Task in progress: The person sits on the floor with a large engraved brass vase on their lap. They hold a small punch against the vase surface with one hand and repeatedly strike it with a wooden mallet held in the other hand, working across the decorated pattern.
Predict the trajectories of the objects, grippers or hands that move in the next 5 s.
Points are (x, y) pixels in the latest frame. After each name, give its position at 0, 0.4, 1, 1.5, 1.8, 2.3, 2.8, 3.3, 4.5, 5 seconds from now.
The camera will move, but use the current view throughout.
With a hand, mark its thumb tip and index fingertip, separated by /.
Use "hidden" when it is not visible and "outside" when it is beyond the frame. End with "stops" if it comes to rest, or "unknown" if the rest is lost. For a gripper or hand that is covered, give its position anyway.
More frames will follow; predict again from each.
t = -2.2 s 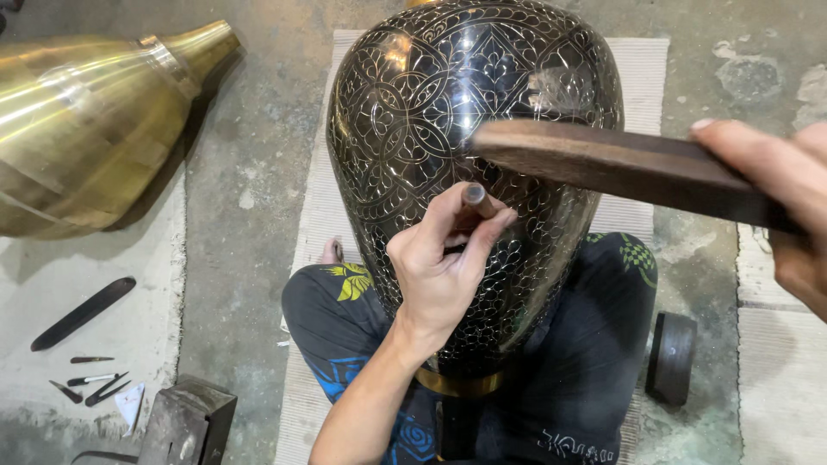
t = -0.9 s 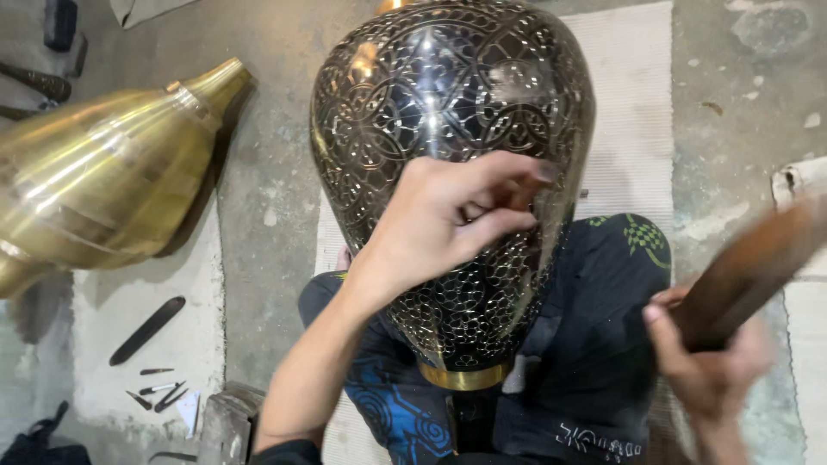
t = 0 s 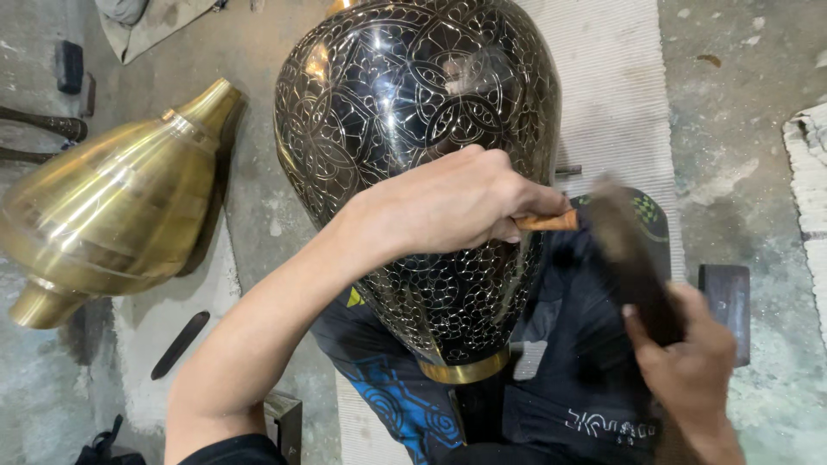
dark wooden mallet stick: (636, 265) (662, 245) (612, 177) (740, 186) (631, 286) (606, 294) (607, 288) (654, 298) (617, 216) (587, 186)
small orange-handled punch: (545, 221) (536, 198) (485, 192) (531, 208) (551, 231) (550, 249) (548, 240) (547, 236) (525, 212) (477, 213)
left hand: (522, 234)/(566, 200) (512, 220)/(545, 176) (497, 218)/(488, 173) (521, 232)/(547, 190) (523, 233)/(575, 210) (520, 248)/(569, 238) (514, 241)/(546, 232) (525, 257)/(579, 223) (511, 235)/(539, 192) (484, 231)/(473, 204)
right hand: (630, 310)/(656, 295) (674, 282)/(697, 235) (699, 241)/(691, 181) (641, 282)/(668, 252) (615, 332)/(637, 306) (583, 349)/(610, 336) (584, 347)/(609, 334) (583, 342)/(608, 327) (662, 280)/(678, 237) (710, 230)/(673, 166)

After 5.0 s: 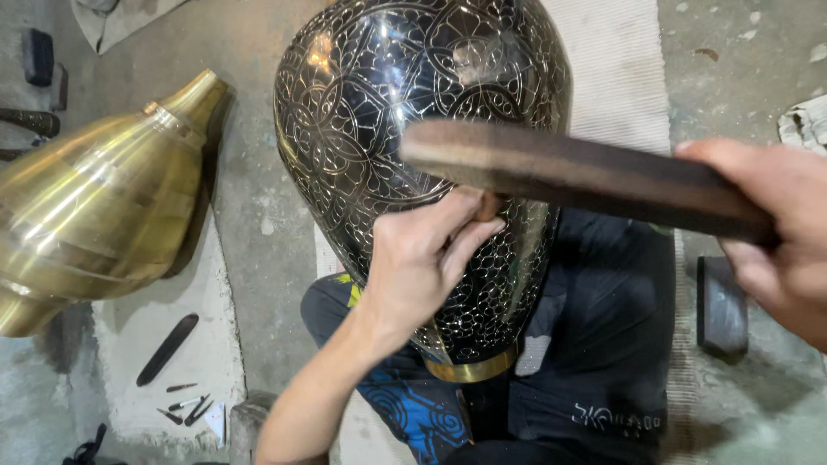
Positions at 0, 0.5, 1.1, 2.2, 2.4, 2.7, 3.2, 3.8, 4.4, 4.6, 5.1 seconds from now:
dark wooden mallet stick: (594, 178) (569, 191) (718, 183) (708, 290) (646, 285) (673, 291) (718, 233) (644, 182) (549, 208) (477, 202) (607, 207)
small orange-handled punch: (487, 207) (468, 217) (537, 211) (557, 245) (555, 247) (556, 255) (552, 241) (522, 213) (527, 202) (528, 198) (532, 189)
left hand: (495, 225)/(484, 197) (489, 227)/(469, 209) (523, 238)/(547, 199) (532, 247)/(582, 230) (534, 243)/(583, 231) (527, 258)/(575, 241) (527, 253)/(567, 230) (518, 237)/(533, 194) (473, 238)/(455, 233) (467, 240)/(454, 241) (527, 213)/(545, 163)
right hand: (719, 221)/(684, 158) (726, 236)/(667, 156) (646, 267)/(674, 228) (613, 335)/(651, 303) (609, 334)/(634, 314) (607, 328)/(644, 303) (610, 301)/(637, 271) (676, 246)/(695, 196) (722, 213)/(650, 140) (725, 229)/(642, 151) (645, 281)/(657, 220)

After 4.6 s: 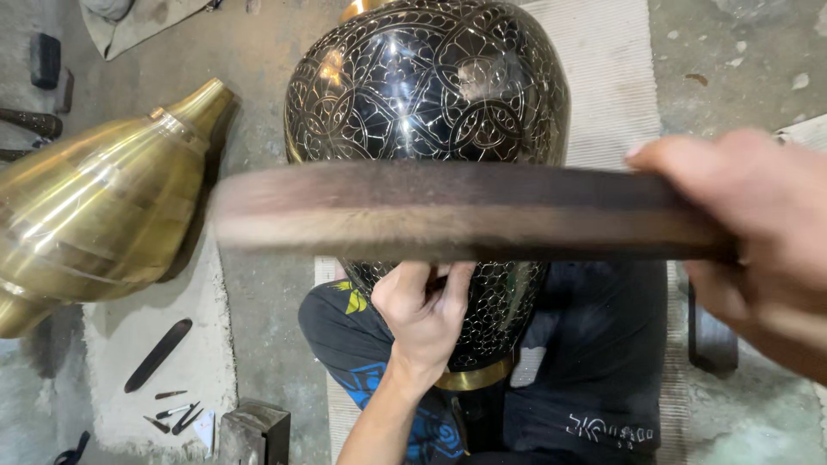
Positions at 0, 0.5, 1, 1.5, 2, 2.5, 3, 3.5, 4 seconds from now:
dark wooden mallet stick: (478, 213) (602, 222) (645, 243) (658, 272) (682, 269) (686, 300) (586, 272) (685, 297) (636, 295)
small orange-handled punch: (529, 211) (532, 202) (535, 209) (548, 225) (548, 229) (545, 247) (552, 229) (555, 257) (553, 239)
left hand: (468, 249)/(456, 250) (527, 224)/(546, 177) (523, 235)/(550, 192) (521, 239)/(562, 204) (519, 246)/(558, 211) (515, 264)/(565, 235) (525, 253)/(567, 218) (530, 254)/(559, 246) (522, 249)/(569, 225)
right hand: (715, 244)/(637, 169) (639, 295)/(650, 236) (642, 307)/(665, 273) (631, 305)/(659, 287) (636, 314)/(666, 283) (610, 335)/(644, 309) (589, 338)/(610, 293) (600, 328)/(624, 313) (607, 316)/(644, 284)

